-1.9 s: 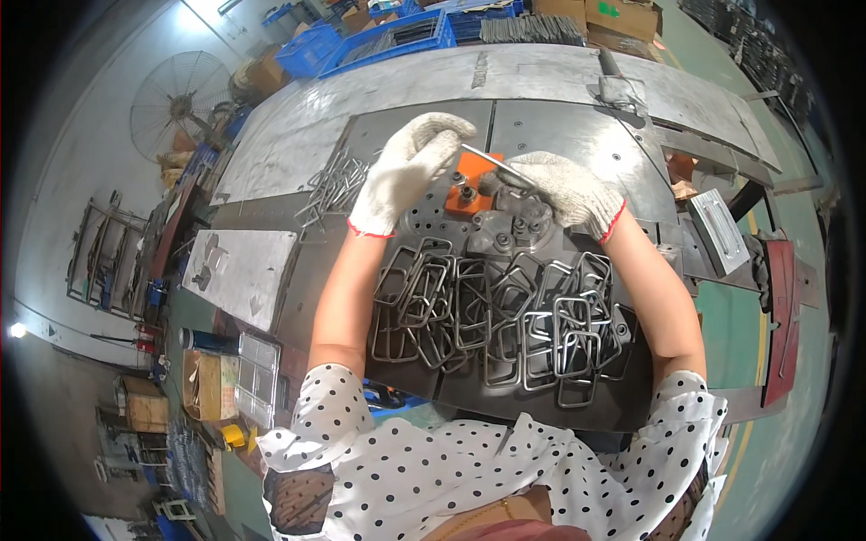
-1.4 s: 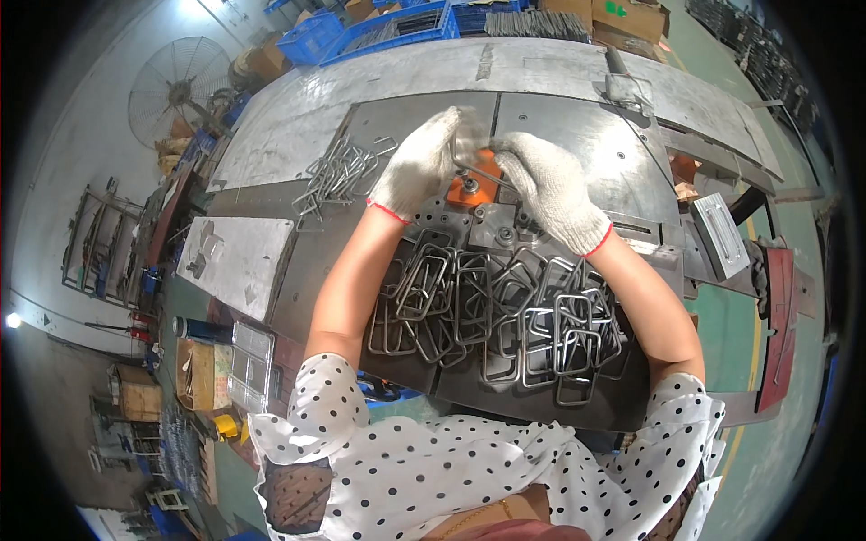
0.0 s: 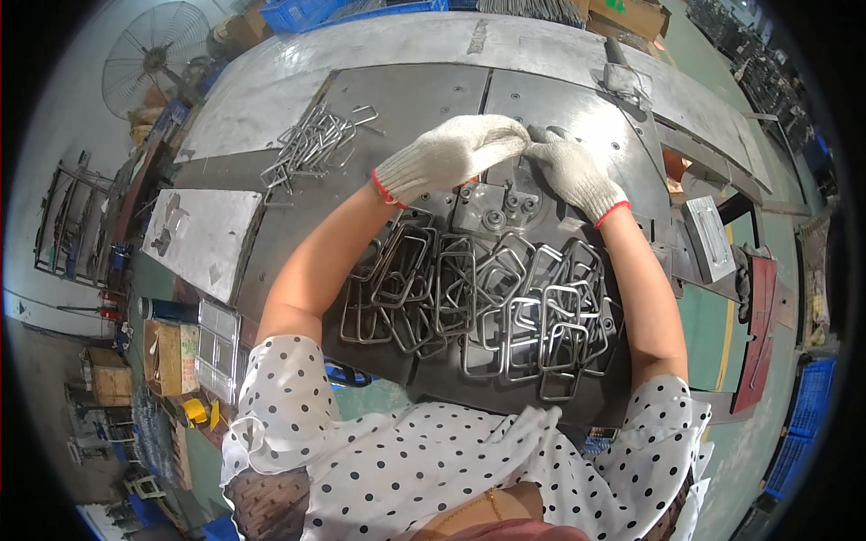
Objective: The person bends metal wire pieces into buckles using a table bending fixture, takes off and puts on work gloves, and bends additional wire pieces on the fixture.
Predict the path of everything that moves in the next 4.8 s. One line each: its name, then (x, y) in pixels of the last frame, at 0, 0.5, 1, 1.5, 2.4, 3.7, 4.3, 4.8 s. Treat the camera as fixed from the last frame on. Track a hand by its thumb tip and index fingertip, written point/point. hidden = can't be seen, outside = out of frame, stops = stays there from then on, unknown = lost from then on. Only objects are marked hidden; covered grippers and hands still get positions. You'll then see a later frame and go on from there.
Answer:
pile of open wire pieces: (315, 145) (315, 145) (315, 145) (315, 145) (315, 145) (362, 141) stops
left hand: (515, 147)/(521, 141) (513, 150)/(518, 144) (515, 149)/(517, 148) (518, 152)/(519, 148) (497, 126)/(503, 128) (315, 152)/(320, 139) (314, 139)/(311, 127) (314, 146)/(312, 132)
right hand: (542, 161)/(522, 146) (543, 160)/(520, 144) (543, 160)/(520, 145) (546, 161)/(521, 145) (548, 160)/(527, 140) (551, 158)/(527, 137) (550, 158)/(528, 138) (519, 129)/(519, 121)

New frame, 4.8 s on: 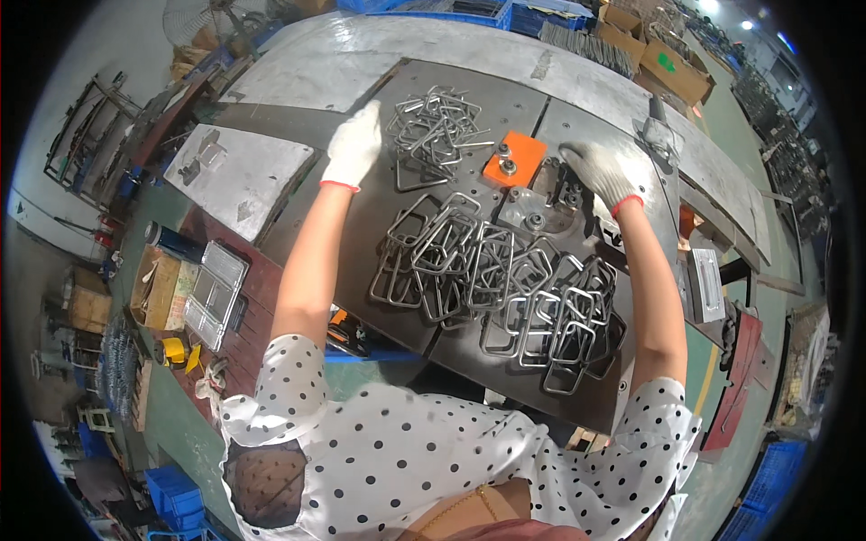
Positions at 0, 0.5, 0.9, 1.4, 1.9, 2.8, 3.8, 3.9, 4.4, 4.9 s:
bent metal wire piece: (562, 173) (550, 159) (533, 209) hidden hidden hidden hidden hidden hidden hidden
bent metal wire piece: hidden hidden hidden hidden hidden (415, 78) (557, 172) (554, 170) (556, 176) (566, 186)
left hand: (376, 118)/(376, 105) (386, 116)/(387, 102) (377, 108)/(377, 97) (376, 111)/(375, 101) (363, 108)/(364, 100) (369, 110)/(372, 93) (380, 115)/(381, 103) (380, 114)/(380, 104) (429, 98)/(432, 96) (579, 175)/(574, 167)
right hand: (563, 152)/(563, 146) (537, 141)/(556, 153) (529, 206)/(542, 207) (423, 188)/(425, 181) (442, 111)/(447, 101) (432, 101)/(441, 95) (568, 165)/(562, 155) (576, 169)/(567, 156) (581, 183)/(568, 168) (575, 183)/(565, 170)

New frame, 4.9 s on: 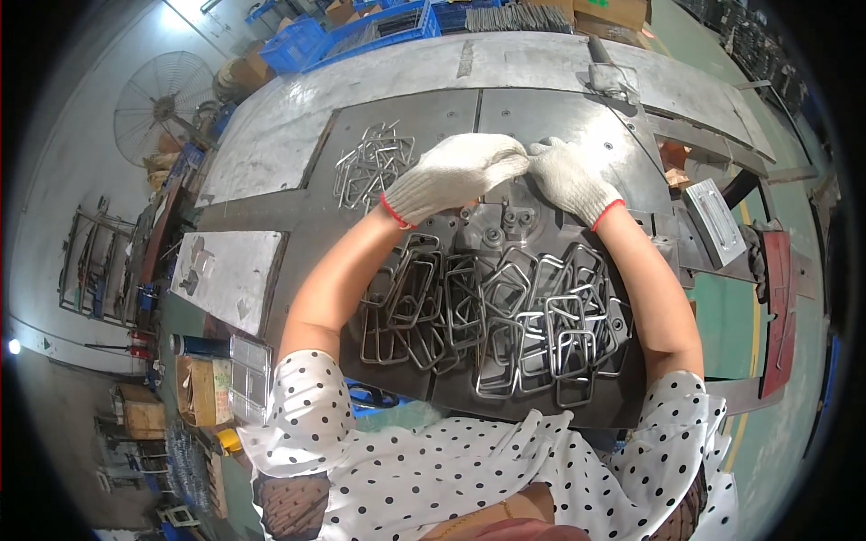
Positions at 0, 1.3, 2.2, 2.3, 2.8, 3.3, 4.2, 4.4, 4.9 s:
bent metal wire piece: hidden hidden hidden hidden hidden hidden (344, 189) (334, 231) (318, 179)
left hand: (522, 170)/(517, 161) (519, 167)/(514, 161) (519, 168)/(514, 160) (519, 167)/(513, 162) (515, 166)/(509, 159) (343, 184)/(316, 168) (352, 165)/(338, 168) (346, 183)/(330, 193) (315, 192)/(305, 195)

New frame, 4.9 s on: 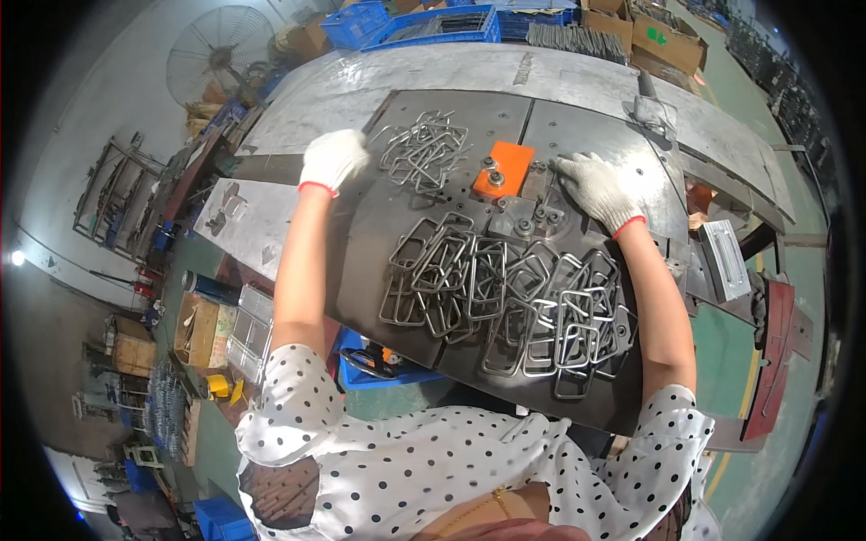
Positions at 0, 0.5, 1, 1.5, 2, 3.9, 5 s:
bent metal wire piece: (549, 181) (536, 159) (615, 283) hidden hidden hidden hidden
bent metal wire piece: (368, 146) (406, 145) (412, 151) (497, 156) (542, 161) hidden hidden
left hand: (363, 157)/(353, 158) (410, 161)/(399, 163) (419, 168)/(409, 164) (486, 171)/(475, 159) (443, 156)/(450, 152) (561, 167)/(560, 161) (561, 166)/(560, 160)
right hand: (564, 175)/(555, 161) (514, 147)/(543, 157) (582, 227)/(603, 233) (526, 171)/(527, 157) (543, 143)/(547, 140) (569, 180)/(557, 168) (573, 182)/(554, 171)

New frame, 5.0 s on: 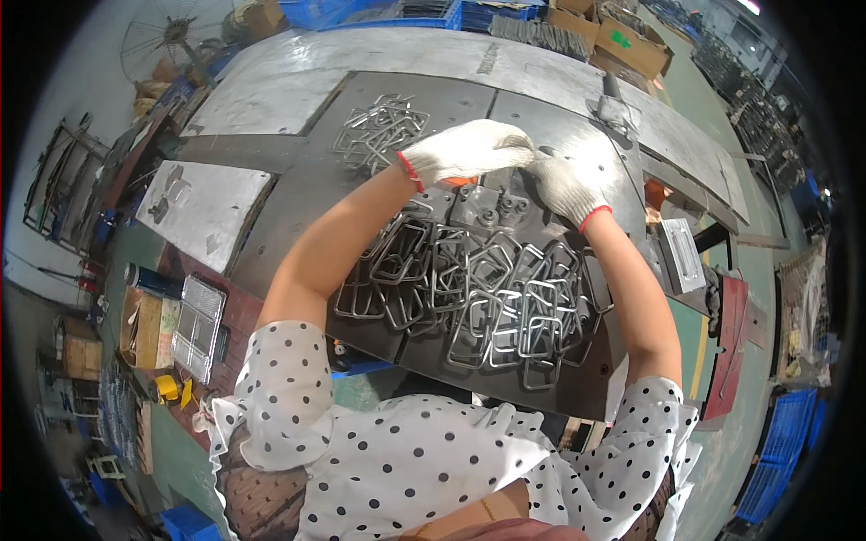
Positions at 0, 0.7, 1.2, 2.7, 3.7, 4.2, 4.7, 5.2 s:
bent metal wire piece: hidden (518, 175) (516, 174) (498, 161) (564, 261) hidden hidden hidden
bent metal wire piece: hidden hidden (390, 112) (358, 131) (371, 137) (440, 145) (503, 155) (518, 165)
left hand: (533, 161)/(528, 155) (388, 117)/(371, 102) (378, 121)/(376, 117) (354, 135)/(354, 120) (371, 140)/(374, 124) (406, 159)/(410, 144) stops
right hand: (534, 177)/(516, 164) (543, 180)/(521, 155) (543, 181)/(522, 156) (480, 141)/(505, 149) (543, 201)/(561, 205) (468, 143)/(465, 143) (507, 138)/(505, 128) (537, 168)/(522, 153)

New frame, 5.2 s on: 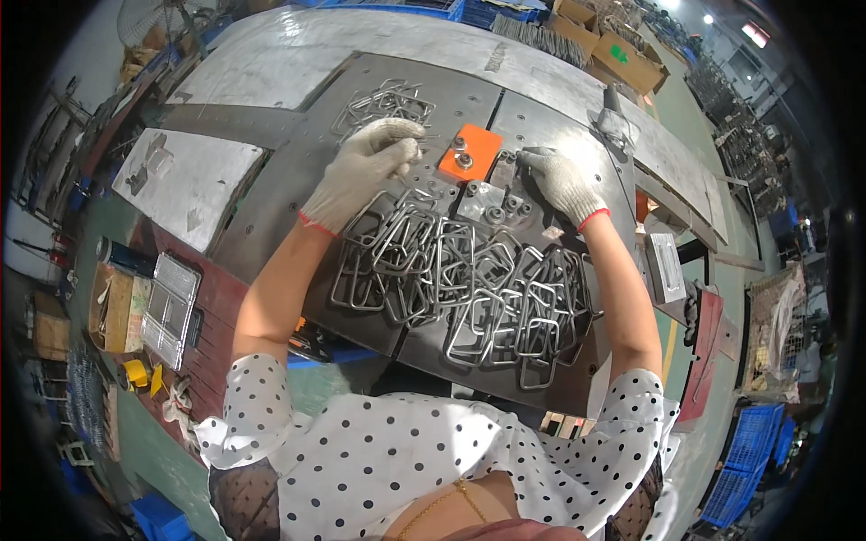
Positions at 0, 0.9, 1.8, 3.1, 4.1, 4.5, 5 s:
bent metal wire piece: (517, 165) hidden hidden (510, 173) (512, 168) (493, 157) (494, 154)
bent metal wire piece: hidden hidden hidden (404, 98) (376, 128) (382, 128) (391, 129)
left hand: (414, 148)/(423, 138) (535, 159)/(538, 160) (528, 154)/(529, 155) (390, 114)/(394, 105) (371, 130)/(368, 115) (377, 133)/(378, 119) (380, 130)/(379, 115)
right hand: (536, 171)/(522, 154) (533, 178)/(516, 159) (532, 175)/(514, 157) (537, 178)/(518, 154) (511, 149)/(512, 147) (480, 139)/(507, 152) (496, 139)/(516, 143)

